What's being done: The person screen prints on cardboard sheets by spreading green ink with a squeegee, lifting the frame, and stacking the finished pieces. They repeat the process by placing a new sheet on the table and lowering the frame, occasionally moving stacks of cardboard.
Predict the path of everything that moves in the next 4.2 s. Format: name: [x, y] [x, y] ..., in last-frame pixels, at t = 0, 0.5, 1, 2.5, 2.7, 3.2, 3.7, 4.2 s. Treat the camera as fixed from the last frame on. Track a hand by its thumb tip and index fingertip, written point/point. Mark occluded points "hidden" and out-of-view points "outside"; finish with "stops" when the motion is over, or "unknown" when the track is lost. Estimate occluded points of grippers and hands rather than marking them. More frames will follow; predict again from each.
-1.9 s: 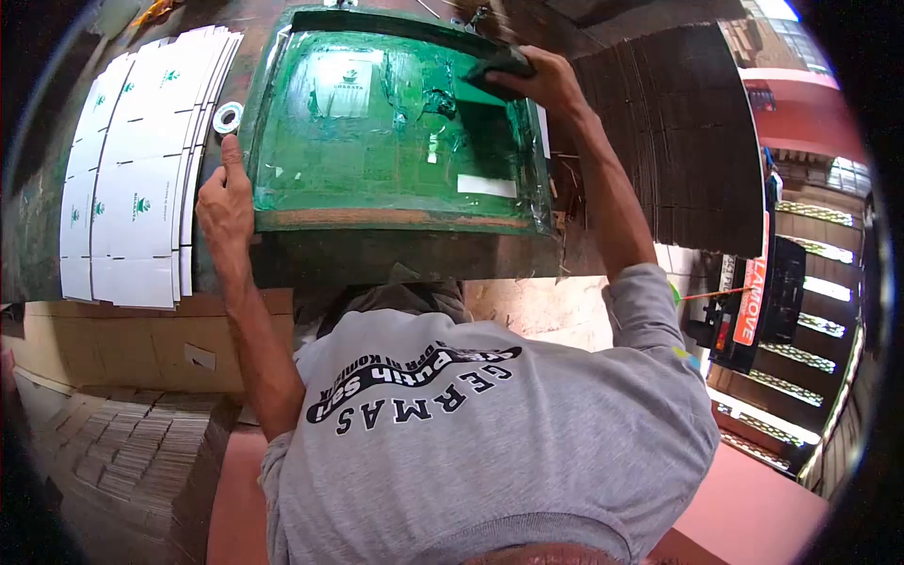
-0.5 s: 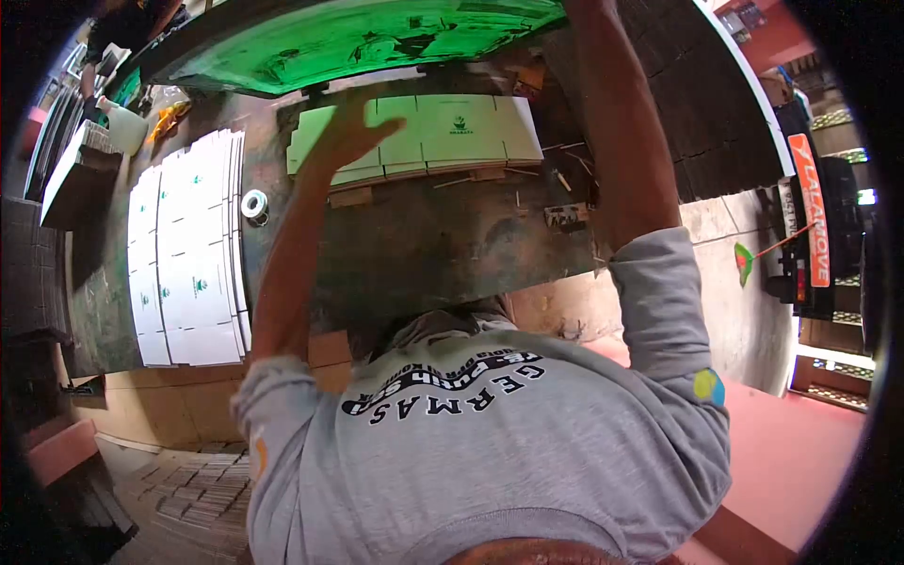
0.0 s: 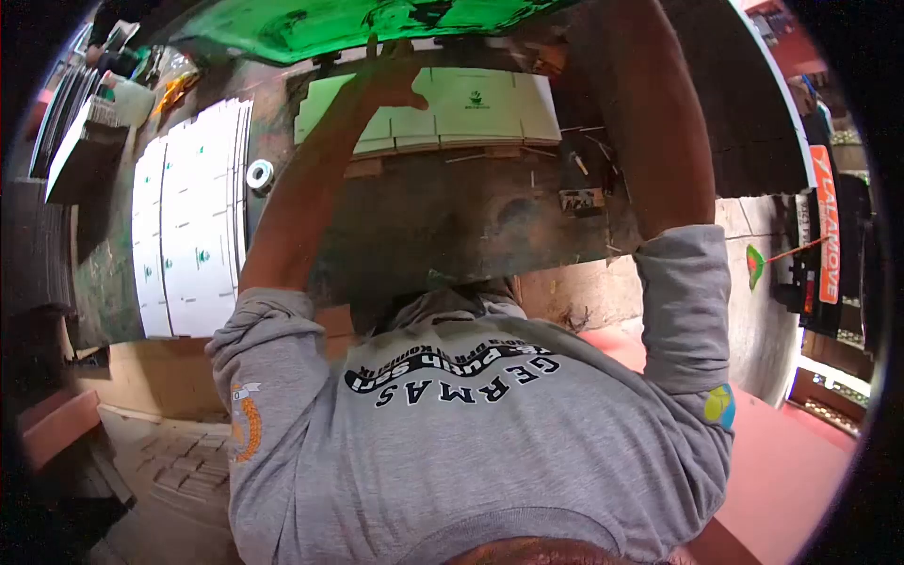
green screen printing frame: hidden hidden outside [395, 132] [401, 140] [410, 142] stops
dark green squeegee: hidden hidden outside [519, 129] [510, 144] [460, 68] [469, 78] [477, 126]
white cardboard sheet: [361, 116] [265, 137] [160, 180] [214, 217] stops

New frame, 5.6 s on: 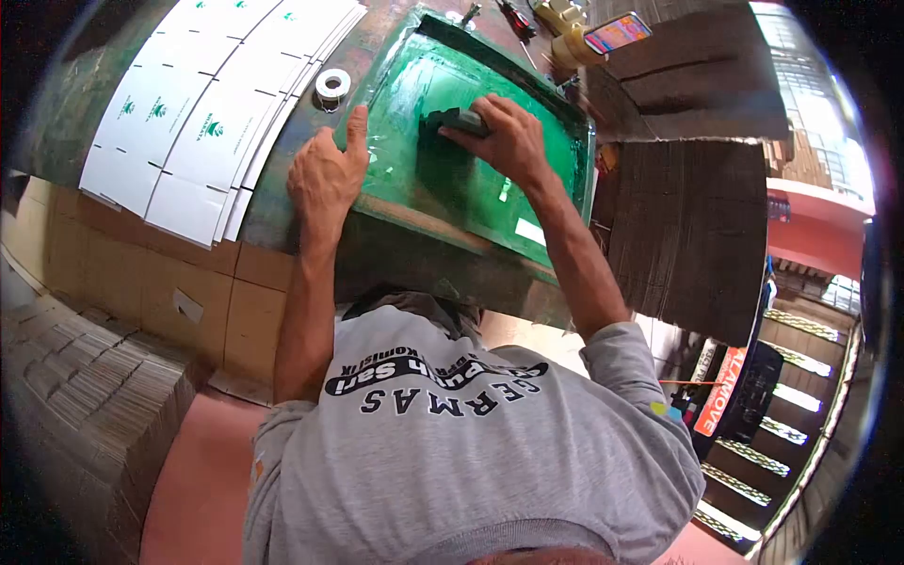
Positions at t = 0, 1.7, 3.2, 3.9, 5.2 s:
green screen printing frame: [466, 141] [585, 69] [538, 87] [465, 145] [465, 145]
dark green squeegee: [455, 124] hidden hidden [567, 123] [547, 137]
white cardboard sheet: hidden [536, 182] [235, 95] stops
left hand: [363, 112]/[334, 149] [512, 177]/[520, 158] [332, 26]/[393, 32] [356, 109]/[329, 152] [356, 110]/[329, 145]
right hand: [453, 125]/[479, 110] [720, 38]/[739, 26] [701, 132]/[720, 119] [564, 124]/[580, 113] [544, 137]/[548, 124]

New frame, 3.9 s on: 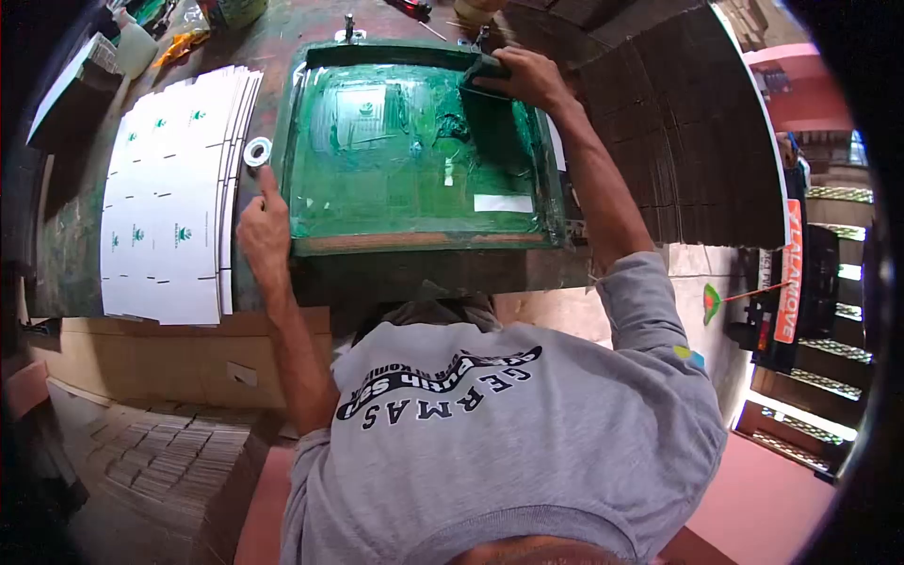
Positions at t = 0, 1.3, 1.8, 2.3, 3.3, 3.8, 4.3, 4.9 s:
green screen printing frame: [417, 145] [417, 145] [417, 145] [417, 145] [435, 20] [454, 19] [473, 19] outside
dark green squeegee: [484, 76] [458, 103] [349, 150] [336, 81] hidden hidden hidden outside
white cardboard sheet: [452, 123] [452, 123] [452, 123] [452, 123] [452, 123] [438, 141] [421, 165] [158, 206]
left hand: [269, 171]/[275, 212] [269, 172]/[274, 205] [265, 174]/[274, 205] [267, 173]/[274, 206] [335, 54]/[343, 46] unknown
right hand: [480, 80]/[493, 60] [451, 105]/[455, 90] [350, 151]/[365, 134] [328, 100]/[349, 71] outside unknown

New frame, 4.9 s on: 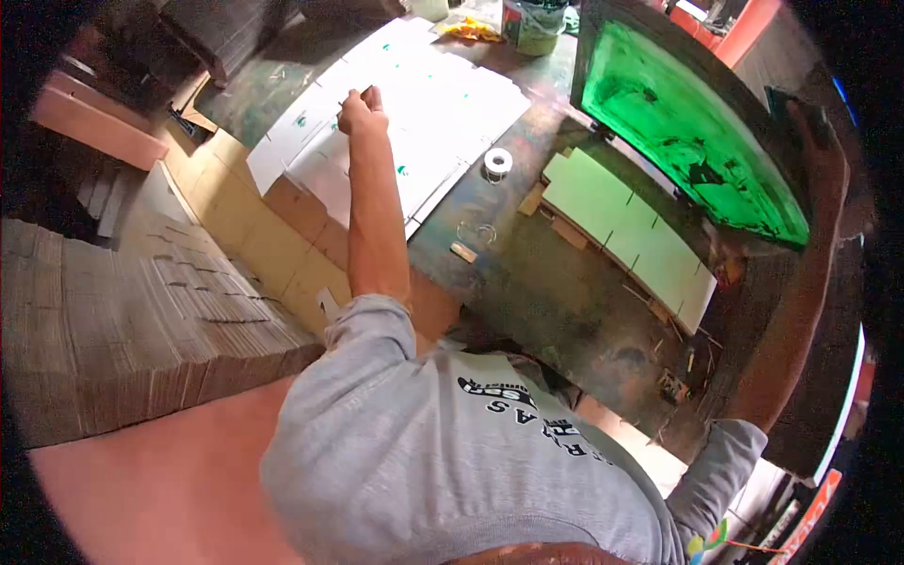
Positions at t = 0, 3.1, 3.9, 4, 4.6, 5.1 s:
green screen printing frame: [695, 124] hidden [602, 241] stops
dark green squeegee: [785, 120] hidden [682, 224] [678, 246] [682, 222] [665, 256]
white cardboard sheet: [403, 134] [418, 144] stops

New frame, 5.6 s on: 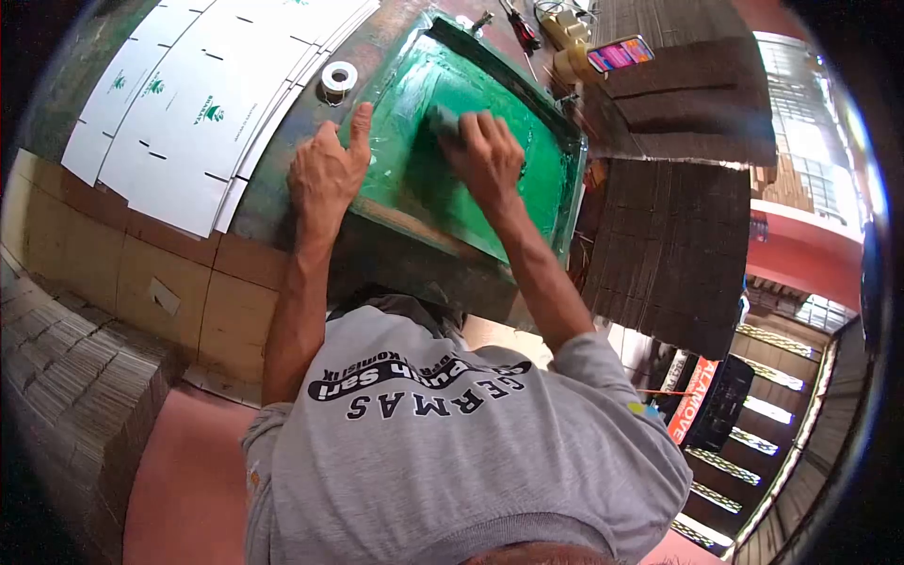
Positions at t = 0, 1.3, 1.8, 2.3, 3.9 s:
green screen printing frame: [463, 141] [548, 134] [578, 110] [606, 87] [594, 104]
dark green squeegee: [446, 127] [671, 183] hidden hidden hidden
white cardboard sheet: [491, 151] [491, 151] [493, 149] [496, 146] [262, 82]
left hand: [368, 111]/[335, 140] outside/[424, 24] unknown
right hand: [444, 127]/[469, 126] [659, 183]/[684, 182] unknown

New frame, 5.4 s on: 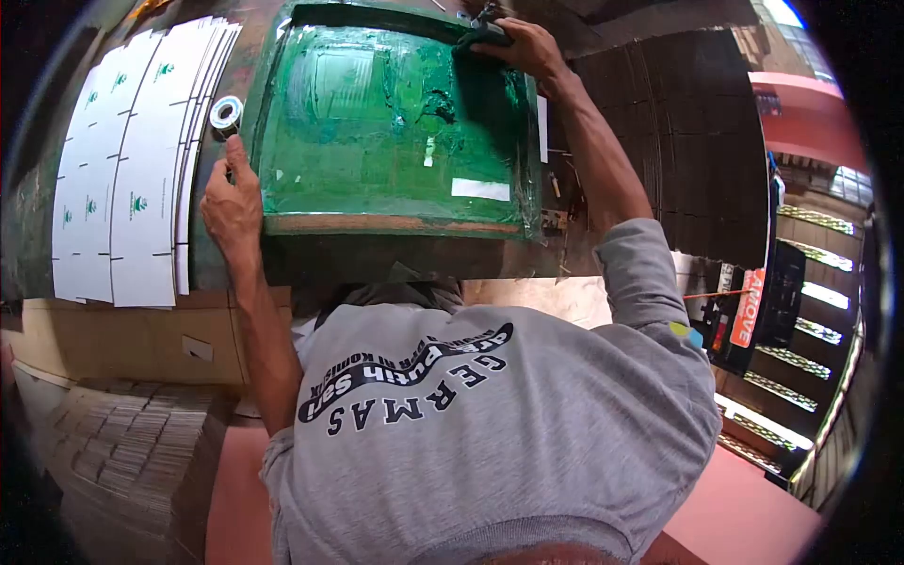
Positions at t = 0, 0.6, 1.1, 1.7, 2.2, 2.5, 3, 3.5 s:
dark green squeegee: [483, 42] [506, 98] [473, 108] [481, 66] [476, 86] [340, 46] [344, 44] [348, 111]
right hand: [478, 50]/[488, 31] [498, 86]/[511, 82] [473, 110]/[493, 94] [482, 72]/[496, 57] [465, 85]/[473, 68] [335, 56]/[360, 33] [331, 59]/[353, 39] [341, 120]/[369, 94]

